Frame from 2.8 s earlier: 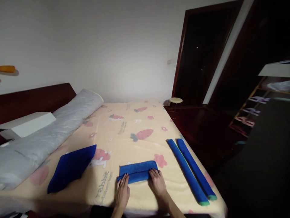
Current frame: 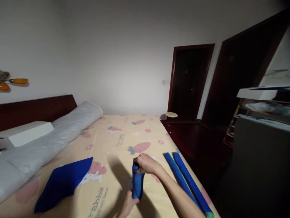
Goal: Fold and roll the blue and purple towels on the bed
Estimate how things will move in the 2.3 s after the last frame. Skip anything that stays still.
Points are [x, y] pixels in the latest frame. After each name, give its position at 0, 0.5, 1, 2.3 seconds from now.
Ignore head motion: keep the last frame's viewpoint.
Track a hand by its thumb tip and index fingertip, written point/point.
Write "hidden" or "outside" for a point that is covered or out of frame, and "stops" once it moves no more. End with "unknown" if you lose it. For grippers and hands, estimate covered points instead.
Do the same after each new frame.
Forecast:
small blue towel roll: [138, 180] [140, 196] [154, 195] [184, 175]
right hand: [137, 173]/[136, 166] [139, 189]/[137, 183] [155, 186]/[151, 178] [195, 197]/[189, 187]

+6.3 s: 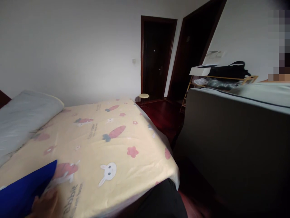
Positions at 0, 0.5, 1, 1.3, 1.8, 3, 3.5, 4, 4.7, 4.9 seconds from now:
dark blue-purple towel: [25, 191] [35, 187] [46, 182] [114, 174] [118, 175] [118, 171] [118, 180] [117, 169] [114, 159] [115, 162]

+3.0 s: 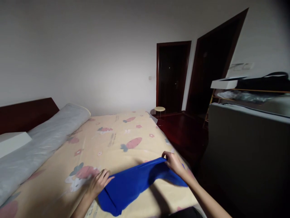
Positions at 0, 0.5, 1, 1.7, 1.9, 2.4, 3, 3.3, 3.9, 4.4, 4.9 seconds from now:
dark blue-purple towel: [136, 183] [135, 193] [135, 181] [131, 170] [132, 173] [135, 183] stops
right hand: [168, 162]/[162, 159] [185, 177]/[182, 175] [178, 153]/[176, 153] [177, 166]/[175, 167] unknown

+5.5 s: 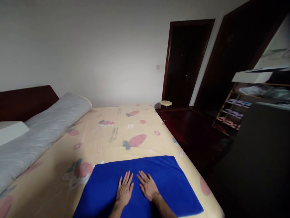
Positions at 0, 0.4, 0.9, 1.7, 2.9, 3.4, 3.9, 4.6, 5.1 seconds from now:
left hand: [131, 183]/[132, 173] [100, 184]/[98, 176] [129, 178]/[131, 169] [98, 172]/[97, 167] [109, 168]/[109, 159] [128, 193]/[129, 181] [90, 202]/[87, 196] [135, 199]/[134, 185] [94, 203]/[85, 194]
right hand: [140, 185]/[137, 175] [170, 173]/[172, 165] [141, 177]/[139, 168] [170, 163]/[171, 156] [167, 166]/[165, 157] [148, 187]/[146, 176] [182, 189]/[185, 179] [143, 193]/[142, 182] [179, 189]/[183, 179]

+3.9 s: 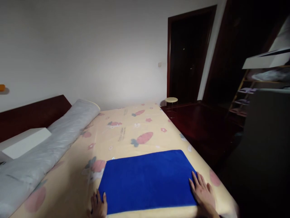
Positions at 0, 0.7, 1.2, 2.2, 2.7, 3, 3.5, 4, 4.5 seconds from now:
left hand: [107, 193]/[104, 188] [147, 191]/[144, 179] [110, 194]/[102, 186] [150, 198]/[151, 183] [149, 200]/[150, 183] [142, 201]/[143, 183] [111, 199]/[106, 193] [109, 195]/[104, 184] [140, 190]/[141, 175]
right hand: [192, 182]/[195, 173] [153, 186]/[152, 175] [189, 182]/[193, 173] [153, 197]/[151, 182] [154, 198]/[151, 182] [160, 198]/[156, 182] [191, 193]/[196, 183] [189, 187]/[193, 176] [158, 189]/[153, 175]

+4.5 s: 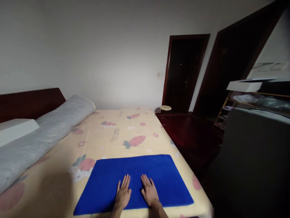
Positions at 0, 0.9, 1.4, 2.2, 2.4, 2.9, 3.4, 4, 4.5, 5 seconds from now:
left hand: [127, 191]/[130, 176] [127, 183]/[131, 170] [101, 189]/[105, 177] [118, 180]/[121, 168] [102, 181]/[104, 171] [127, 177]/[131, 165] [100, 177]/[101, 168] [127, 175]/[131, 164] [102, 169]/[102, 162] [104, 166]/[103, 159]
right hand: [144, 189]/[141, 176] [141, 182]/[138, 170] [169, 180]/[169, 171] [153, 175]/[151, 166] [167, 174]/[167, 166] [138, 177]/[134, 166] [170, 170]/[168, 163] [137, 175]/[133, 165] [165, 164]/[167, 158] [164, 163]/[164, 156]

